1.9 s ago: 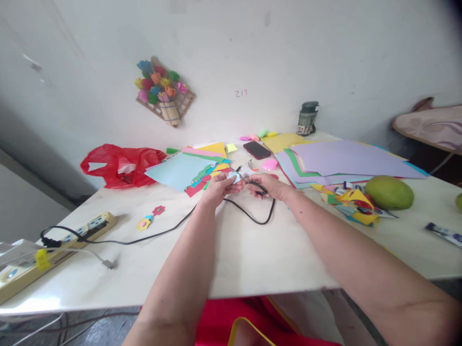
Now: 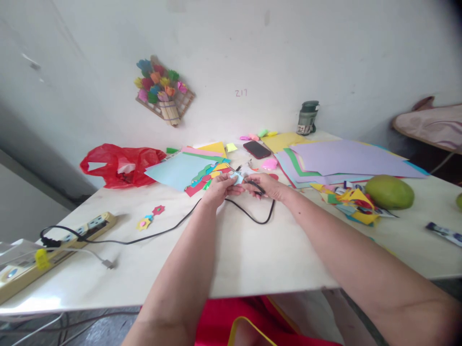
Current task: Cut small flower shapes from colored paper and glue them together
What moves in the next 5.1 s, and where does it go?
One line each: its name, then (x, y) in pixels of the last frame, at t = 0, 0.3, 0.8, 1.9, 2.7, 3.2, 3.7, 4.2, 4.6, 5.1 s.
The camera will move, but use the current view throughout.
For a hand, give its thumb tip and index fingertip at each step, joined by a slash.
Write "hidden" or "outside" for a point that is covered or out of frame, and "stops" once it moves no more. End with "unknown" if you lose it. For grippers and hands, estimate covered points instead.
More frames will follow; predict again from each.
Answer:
black-handled scissors: (248, 182) (247, 182) (248, 180) (248, 180) (257, 167) stops
small light blue paper piece: (236, 178) (236, 178) (235, 177) (234, 176) (242, 180) (246, 178) (241, 178) (245, 176) (244, 174) (239, 175)
left hand: (240, 177)/(238, 181) (240, 177)/(238, 181) (238, 176)/(234, 179) (237, 176)/(230, 177) (246, 184)/(240, 176) (237, 174)/(238, 177) (240, 178)/(234, 179) (243, 178)/(241, 174) (246, 179)/(239, 170) (242, 177)/(234, 178)
right hand: (239, 190)/(246, 188) (238, 190)/(246, 188) (239, 187)/(247, 187) (241, 188)/(248, 187) (248, 179)/(251, 169) (248, 180)/(251, 171) (248, 177)/(253, 169) (248, 174)/(254, 168) (248, 176)/(252, 167) (245, 178)/(250, 170)

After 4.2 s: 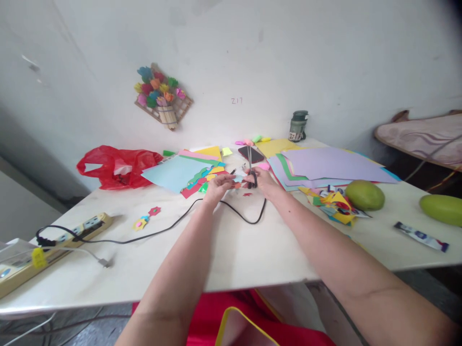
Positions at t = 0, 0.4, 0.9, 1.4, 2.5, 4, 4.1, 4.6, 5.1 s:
black-handled scissors: (251, 169) (250, 170) (248, 170) (242, 175) (238, 179) stops
small light blue paper piece: (238, 179) (238, 178) (233, 178) (231, 178) stops
left hand: (237, 181)/(235, 177) (239, 182)/(234, 174) (235, 180)/(229, 181) (233, 178)/(229, 182) (230, 178)/(224, 181) (230, 177)/(228, 177) stops
right hand: (242, 177)/(247, 172) (241, 179)/(245, 171) (238, 181)/(244, 174) (236, 180)/(241, 184) (235, 185)/(238, 190) (233, 184)/(238, 189) stops

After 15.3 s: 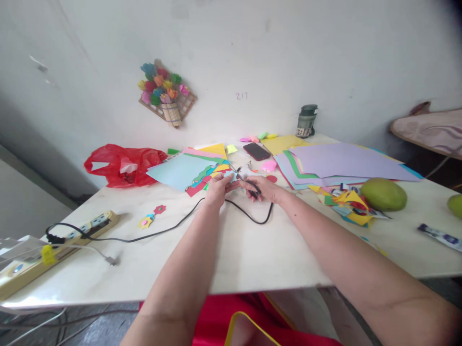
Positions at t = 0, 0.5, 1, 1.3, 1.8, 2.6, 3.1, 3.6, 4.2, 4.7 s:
black-handled scissors: (244, 180) (245, 180) (246, 181) (246, 181) (247, 181) (254, 169) (253, 170) (254, 170) (252, 168) (250, 169)
small light blue paper piece: (232, 176) (231, 176) (232, 175) (232, 175) (232, 175) (239, 176) (242, 178) (239, 177) (244, 183) (241, 176)
left hand: (236, 174)/(233, 176) (235, 173)/(232, 176) (235, 172)/(230, 177) (234, 172)/(231, 178) (234, 172)/(230, 178) (237, 178)/(239, 177) (228, 166)/(234, 179) (238, 179)/(234, 180) (247, 186)/(241, 185) (240, 178)/(234, 179)
right hand: (238, 185)/(245, 190) (238, 186)/(245, 190) (239, 187)/(245, 189) (239, 187)/(246, 190) (240, 187)/(247, 189) (245, 181)/(249, 173) (248, 182)/(248, 172) (246, 181)/(249, 172) stops

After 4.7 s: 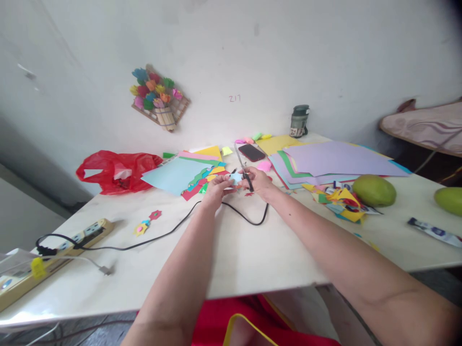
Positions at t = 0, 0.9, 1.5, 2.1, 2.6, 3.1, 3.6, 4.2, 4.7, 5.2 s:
black-handled scissors: (244, 171) (245, 171) (242, 176) (240, 179) stops
small light blue paper piece: (236, 178) (235, 180) (230, 178) stops
right hand: (238, 183)/(241, 174) (238, 184)/(242, 174) (237, 186)/(239, 184) (236, 187)/(241, 190) stops

